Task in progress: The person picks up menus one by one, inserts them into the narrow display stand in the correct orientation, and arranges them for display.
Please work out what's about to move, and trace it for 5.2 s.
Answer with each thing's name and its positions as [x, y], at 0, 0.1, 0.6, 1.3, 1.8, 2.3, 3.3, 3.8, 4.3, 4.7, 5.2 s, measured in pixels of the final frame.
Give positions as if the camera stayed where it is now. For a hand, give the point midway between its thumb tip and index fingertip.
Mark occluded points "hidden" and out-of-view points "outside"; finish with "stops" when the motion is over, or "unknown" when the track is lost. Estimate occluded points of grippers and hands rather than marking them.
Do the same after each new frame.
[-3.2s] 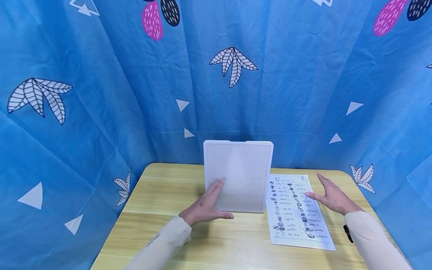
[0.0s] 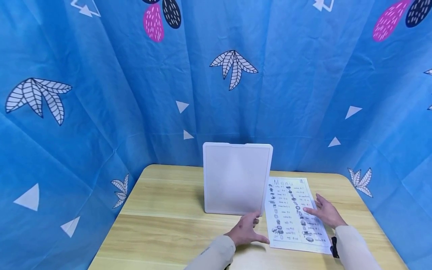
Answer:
white paper menu sheet: [294, 212] [294, 212] [294, 213] [289, 209] [285, 205] [289, 202] [294, 193] [293, 188] stops
left hand: [264, 228] [265, 229] [268, 234] [267, 238] [266, 242] [268, 234] [267, 228] [266, 221] [264, 216] [262, 214] [258, 213]
right hand: [310, 202] [310, 202] [310, 204] [305, 205] [303, 206] [311, 207] [315, 204] [311, 200] [316, 207] [316, 209] [315, 202]

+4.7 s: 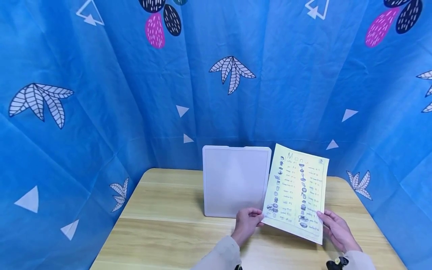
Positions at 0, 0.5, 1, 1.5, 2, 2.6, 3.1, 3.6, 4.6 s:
white paper menu sheet: [296, 192] [295, 192] [293, 191] [291, 188] [291, 187] [294, 187] [292, 184] [292, 179] [286, 162]
left hand: [262, 217] [258, 216] [255, 215] [253, 214] [251, 211] [249, 210] [246, 206] [243, 202] [235, 185]
right hand: [316, 212] [315, 205] [316, 196] [316, 184] [318, 175] [320, 170] [323, 167] [324, 165] [320, 151]

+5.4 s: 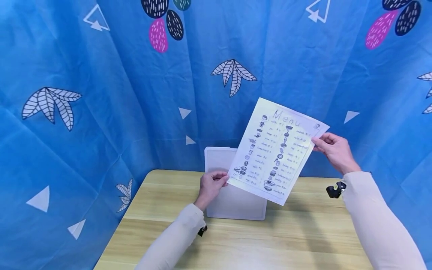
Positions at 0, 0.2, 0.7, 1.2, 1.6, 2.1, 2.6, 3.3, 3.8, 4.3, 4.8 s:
white paper menu sheet: [277, 151] [275, 149] [269, 145] [262, 139] [259, 134] [257, 131] [253, 132] [248, 130] [246, 127] [247, 123] [248, 122]
left hand: [226, 177] [224, 175] [219, 172] [213, 168] [210, 165] [207, 162] [205, 161] [204, 162] [202, 161] [200, 156] [199, 151]
right hand: [311, 139] [309, 137] [303, 134] [296, 128] [293, 122] [291, 117] [288, 114] [289, 103] [286, 97] [287, 97] [292, 93]

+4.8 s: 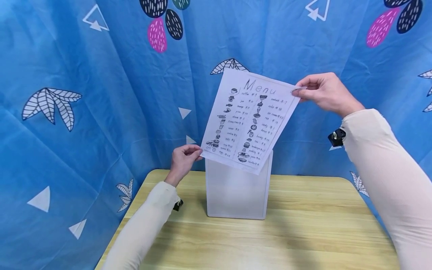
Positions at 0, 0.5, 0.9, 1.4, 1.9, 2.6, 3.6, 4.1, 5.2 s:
white paper menu sheet: [248, 121] [247, 116] [246, 108] [245, 101] [244, 97] [240, 95] [242, 94] [245, 95] [246, 98]
left hand: [199, 150] [198, 143] [195, 137] [192, 129] [188, 125] [186, 123] [190, 127] [198, 135] [204, 140]
right hand: [291, 92] [292, 84] [293, 77] [293, 72] [294, 68] [291, 65] [289, 67] [288, 65] [286, 64]

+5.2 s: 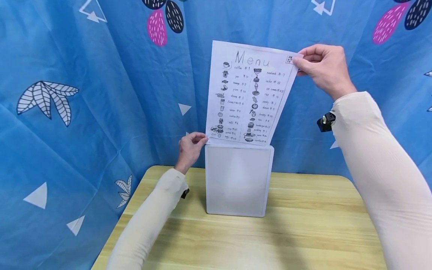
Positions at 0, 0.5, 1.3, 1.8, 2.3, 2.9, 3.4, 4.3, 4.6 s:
white paper menu sheet: [248, 95] [249, 96] [249, 100] [245, 103] [243, 106] [243, 111] [241, 116] [241, 121] [241, 122]
right hand: [292, 59] [291, 61] [290, 61] [286, 64] [282, 68] [280, 74] [279, 78] [277, 83] [276, 85]

